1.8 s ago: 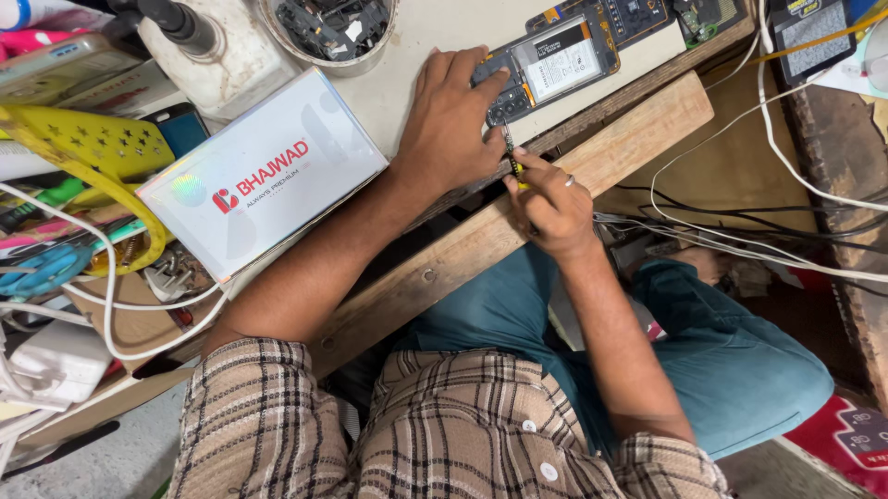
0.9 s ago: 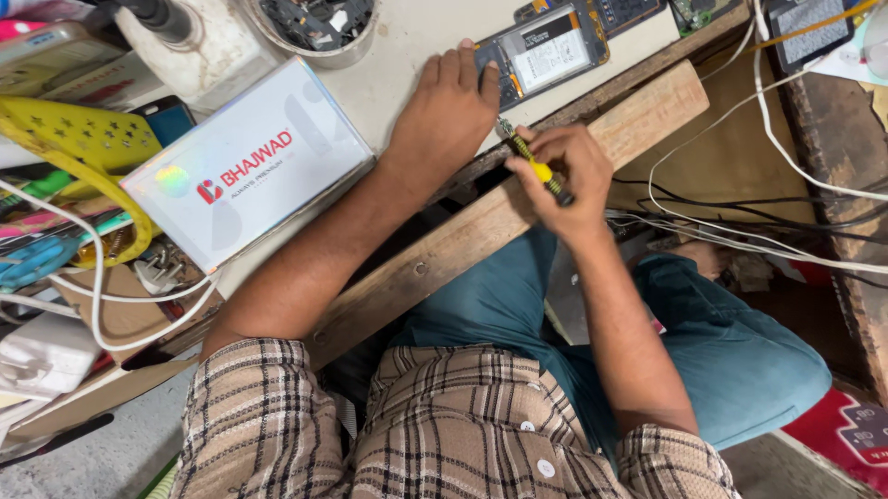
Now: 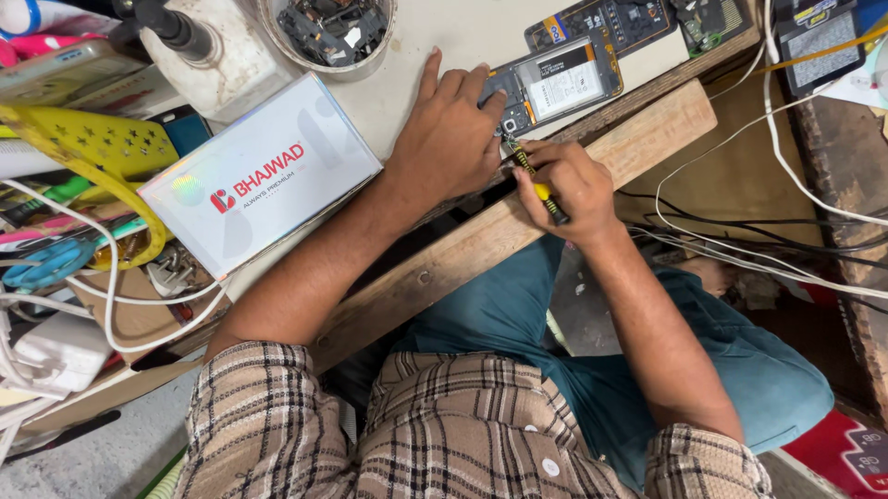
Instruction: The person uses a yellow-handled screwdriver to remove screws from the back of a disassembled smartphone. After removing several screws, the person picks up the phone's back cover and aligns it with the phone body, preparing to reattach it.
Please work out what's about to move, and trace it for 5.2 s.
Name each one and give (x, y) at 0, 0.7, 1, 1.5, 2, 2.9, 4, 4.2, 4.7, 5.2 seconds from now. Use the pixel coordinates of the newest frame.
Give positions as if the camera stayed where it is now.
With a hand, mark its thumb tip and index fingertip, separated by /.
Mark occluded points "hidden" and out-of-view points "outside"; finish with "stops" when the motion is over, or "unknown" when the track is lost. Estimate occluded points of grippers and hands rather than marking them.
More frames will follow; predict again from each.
yellow-handled screwdriver: (538, 187) (587, 119) (569, 119) (558, 118) (520, 126) (528, 105) (542, 104) (539, 104) (564, 87) (543, 92)
left hand: (489, 143)/(496, 93) (505, 152)/(504, 82) (506, 151)/(504, 84) (505, 149)/(503, 82) (500, 152)/(502, 85) (499, 148)/(496, 81) stops
right hand: (517, 168)/(540, 181) (552, 121)/(656, 86) (533, 127)/(608, 104) (536, 123)/(593, 105) (517, 141)/(531, 117) (524, 123)/(553, 96) (523, 133)/(584, 85) (536, 128)/(571, 89) (555, 97)/(608, 62) (533, 101)/(573, 69)

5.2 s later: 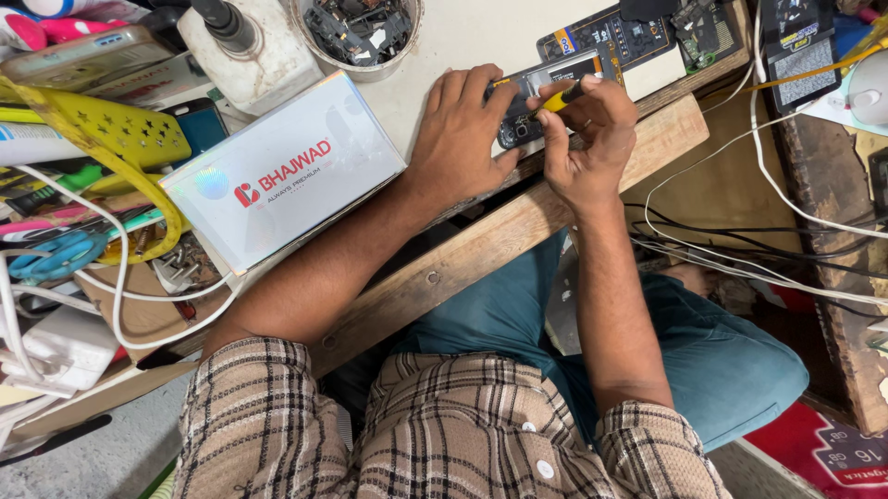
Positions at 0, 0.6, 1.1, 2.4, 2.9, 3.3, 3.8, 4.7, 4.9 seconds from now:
left hand: (510, 153)/(511, 86) (515, 154)/(510, 74) (518, 152)/(497, 67) stops
right hand: (544, 111)/(587, 83) (551, 103)/(580, 84) (556, 92)/(612, 68) (564, 112)/(605, 87) (561, 111)/(601, 90) (566, 113)/(605, 90) (568, 113)/(608, 93) (517, 133)/(567, 96) (543, 107)/(578, 81)

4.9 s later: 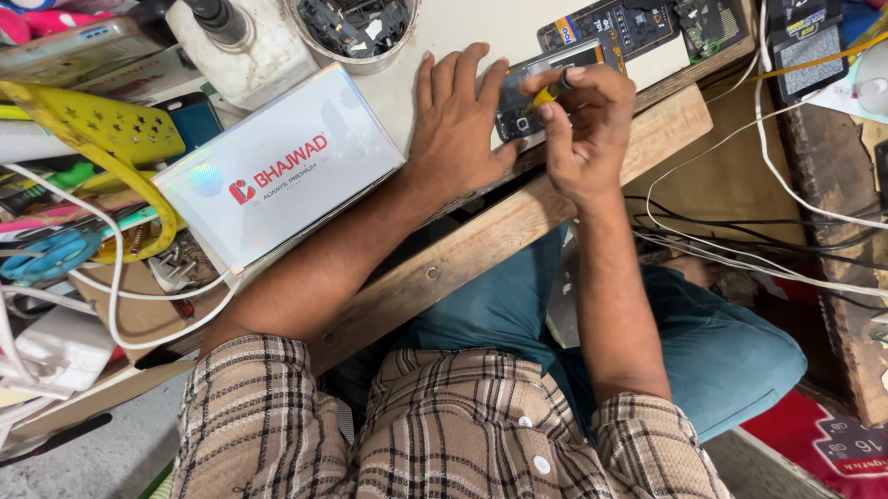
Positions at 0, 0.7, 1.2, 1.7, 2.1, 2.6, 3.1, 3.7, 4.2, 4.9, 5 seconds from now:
yellow-handled screwdriver: (544, 97) (564, 97) (595, 89) (609, 104) (602, 83) (579, 77) (583, 65) (576, 76) (571, 77) (587, 79) (581, 79)
left hand: (509, 148)/(493, 60) (513, 147)/(494, 60) (530, 120)/(524, 112) (508, 83)/(494, 79) (498, 68)/(490, 65) (457, 80)/(473, 50) (502, 150)/(499, 33) (519, 159)/(516, 49) (470, 53)/outside (499, 103)/(521, 29) (500, 102)/(527, 43)
right hand: (540, 98)/(576, 72) (557, 106)/(605, 79) (586, 97)/(652, 71) (598, 106)/(659, 87) (591, 87)/(649, 65) (573, 82)/(615, 48) (567, 63)/(616, 39) (553, 94)/(607, 60) (574, 84)/(604, 60) (573, 71)/(638, 47) (578, 79)/(613, 50)

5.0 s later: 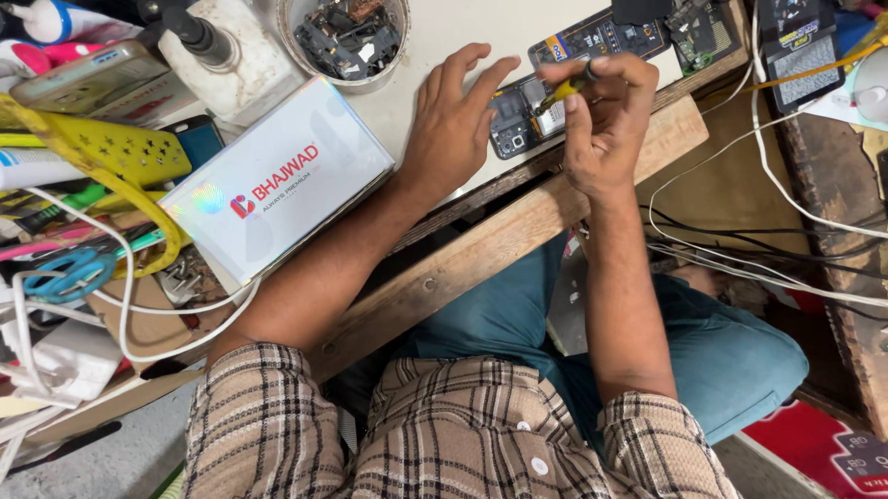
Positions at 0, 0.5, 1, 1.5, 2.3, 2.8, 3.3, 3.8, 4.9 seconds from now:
yellow-handled screwdriver: (565, 90) (558, 85) (576, 86) (569, 83) (562, 120) (544, 119) (550, 133) (546, 136) (662, 61)
opened smartphone with exposed battery: (548, 105) (544, 105) (545, 107) (543, 109) (542, 103) (542, 103) (543, 102) (543, 102) (543, 77)
left hand: (490, 115)/(512, 58) (486, 116)/(503, 95) (485, 117)/(505, 97) (483, 119)/(507, 96) (482, 94)/(477, 86) (463, 101)/(476, 80) (495, 119)/(500, 95) (494, 119)/(503, 90) (506, 158)/(515, 82)
right hand: (562, 91)/(593, 62) (563, 82)/(590, 56) (569, 82)/(619, 54) (571, 91)/(611, 56) (561, 125)/(604, 103) (546, 125)/(584, 101) (551, 136)/(586, 118) (548, 143)/(582, 126) (646, 62)/(741, 46)

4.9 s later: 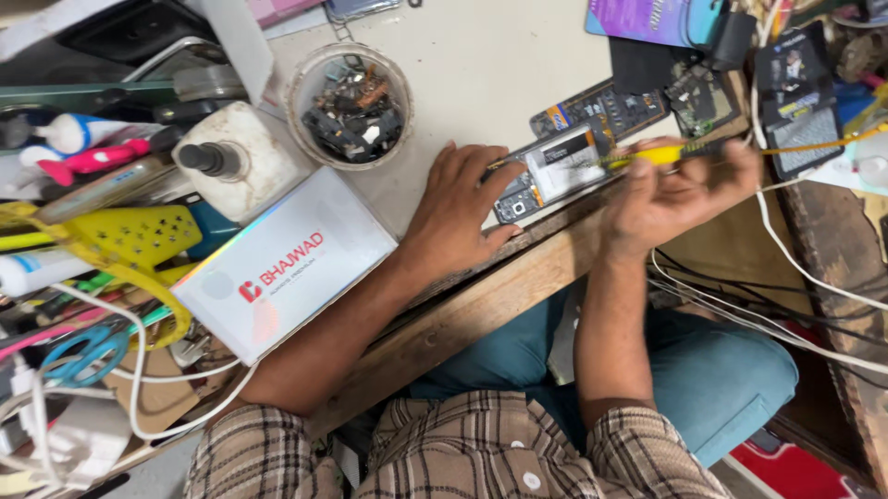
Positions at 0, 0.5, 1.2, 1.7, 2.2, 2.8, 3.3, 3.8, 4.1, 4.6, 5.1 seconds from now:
yellow-handled screwdriver: (660, 155) (751, 121) (650, 120) (620, 127) (618, 138) (565, 158) (547, 155) (523, 168) (518, 165) (526, 160) (511, 166)
opened smartphone with exposed battery: (545, 171) (558, 165) (536, 170) (527, 179) (535, 193) stops
left hand: (510, 232)/(520, 166) (509, 216)/(523, 146) (521, 216)/(508, 141) (525, 184)/(521, 156) (501, 140)/(512, 128) (462, 126)/(511, 116) (445, 138)/(513, 117) (448, 137)/(512, 122) (444, 134)/(514, 126) (447, 134)/(515, 121) (446, 133)/(514, 111)
right hand: (645, 154)/(736, 149) (728, 131)/(844, 131) (636, 121)/(710, 96) (608, 136)/(664, 115) (606, 150)/(665, 132) (559, 164)/(611, 143) (541, 164)/(587, 139) (525, 183)/(550, 166) (514, 175)/(538, 155) (515, 168)/(557, 150) (509, 178)/(529, 164)

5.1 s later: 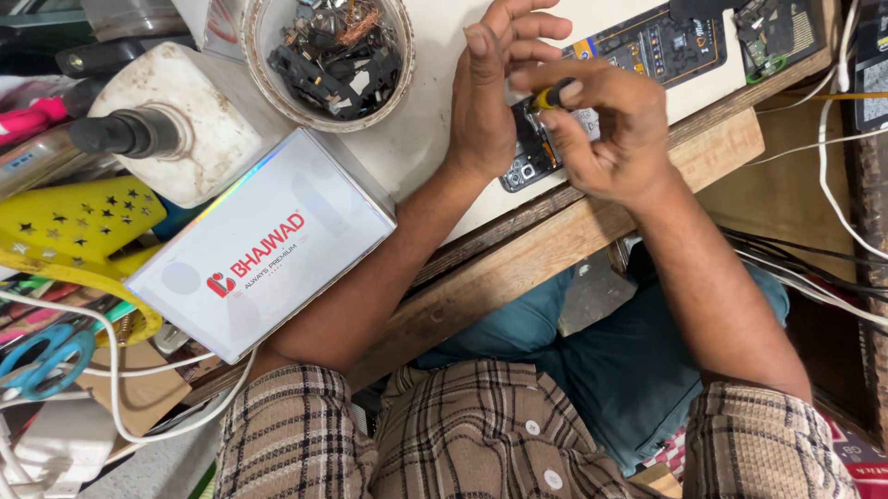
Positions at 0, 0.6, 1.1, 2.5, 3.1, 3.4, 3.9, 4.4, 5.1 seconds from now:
yellow-handled screwdriver: (548, 97) (556, 83) (558, 83) (733, 9) (744, 3) (732, 13) (749, 6) (755, 7) (775, 19)
left hand: (462, 48)/(550, 12) (463, 49)/(550, 7) (463, 49)/(554, 2) (582, 52)/(585, 24) (537, 50)/(580, 17) (521, 52)/(577, 10) (528, 47)/(582, 9) (523, 49)/(583, 12) (529, 41)/(576, 16)
right hand: (543, 112)/(574, 94) (542, 122)/(596, 76) (557, 95)/(591, 61) (723, 6)/outside (735, 11)/outside (704, 26)/outside (733, 13)/outside (724, 10)/outside (760, 4)/outside

